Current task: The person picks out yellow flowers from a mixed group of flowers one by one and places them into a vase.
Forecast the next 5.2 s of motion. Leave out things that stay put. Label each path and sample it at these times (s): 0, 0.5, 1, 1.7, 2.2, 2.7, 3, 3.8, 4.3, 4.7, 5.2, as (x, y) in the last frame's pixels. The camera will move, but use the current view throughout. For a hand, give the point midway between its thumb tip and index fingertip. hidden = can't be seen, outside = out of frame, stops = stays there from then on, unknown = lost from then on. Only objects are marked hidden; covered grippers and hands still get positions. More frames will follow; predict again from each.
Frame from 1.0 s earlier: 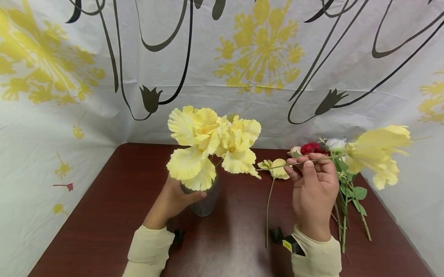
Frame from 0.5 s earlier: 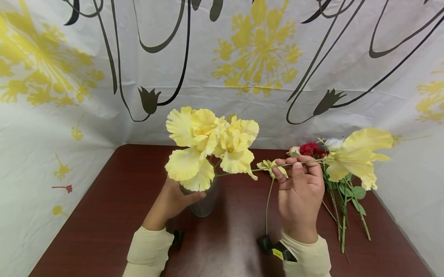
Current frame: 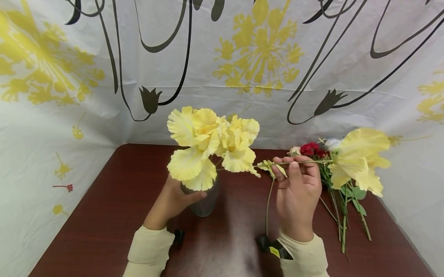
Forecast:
yellow iris flower: (357, 159) (314, 160) (276, 150) (252, 140) (251, 155) stops
yellow iris flower: (271, 168) (271, 168) (271, 168) (271, 168) (271, 168) (271, 168) (281, 172) (278, 157) (286, 143) (303, 141) (351, 148)
right hand: (298, 160) (261, 160) (234, 160) (220, 163) (257, 179) (278, 187) (277, 189) (277, 177) (279, 165) (282, 159) (298, 157)

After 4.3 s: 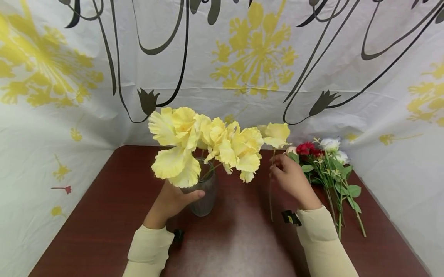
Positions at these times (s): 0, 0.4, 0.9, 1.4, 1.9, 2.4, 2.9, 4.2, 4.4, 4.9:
yellow iris flower: (275, 135) (291, 133) (333, 139) (344, 149) (336, 147) (327, 154) (295, 150) (242, 138) (240, 143) (239, 140)
right hand: (275, 164) (278, 158) (294, 155) (298, 155) (295, 155) (283, 156) (260, 154) (217, 162) (224, 168) (249, 172)

